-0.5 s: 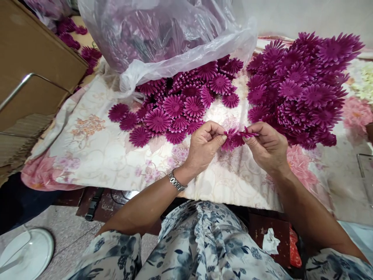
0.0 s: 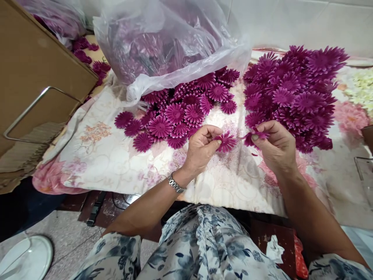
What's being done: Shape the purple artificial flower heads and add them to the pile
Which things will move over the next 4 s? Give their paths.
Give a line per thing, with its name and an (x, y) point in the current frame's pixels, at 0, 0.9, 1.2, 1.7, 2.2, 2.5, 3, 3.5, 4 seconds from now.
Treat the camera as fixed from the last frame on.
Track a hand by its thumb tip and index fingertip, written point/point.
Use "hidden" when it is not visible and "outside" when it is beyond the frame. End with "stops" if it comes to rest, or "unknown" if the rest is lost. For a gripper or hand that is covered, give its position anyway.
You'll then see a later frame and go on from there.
purple fabric flower head: (226, 142) (238, 147) (236, 149) (236, 152) (240, 139) (315, 74) hidden hidden hidden
purple fabric flower head: (255, 137) (244, 140) (242, 140) (247, 144) (261, 135) (246, 138) (249, 137) (243, 140) (247, 143)
left hand: (222, 143)/(221, 134) (240, 145)/(236, 148) (236, 145)/(229, 149) (241, 151)/(230, 151) (238, 137)/(231, 136) (297, 81)/(304, 75) (251, 116)/(242, 147) (241, 142)/(240, 144) (244, 143)/(240, 144)
right hand: (251, 136)/(257, 134) (245, 141)/(252, 154) (245, 142)/(245, 144) (241, 146)/(241, 143) (261, 130)/(261, 135) (248, 138)/(253, 146) (254, 140)/(253, 137) (241, 146)/(240, 131) (246, 138)/(248, 150)

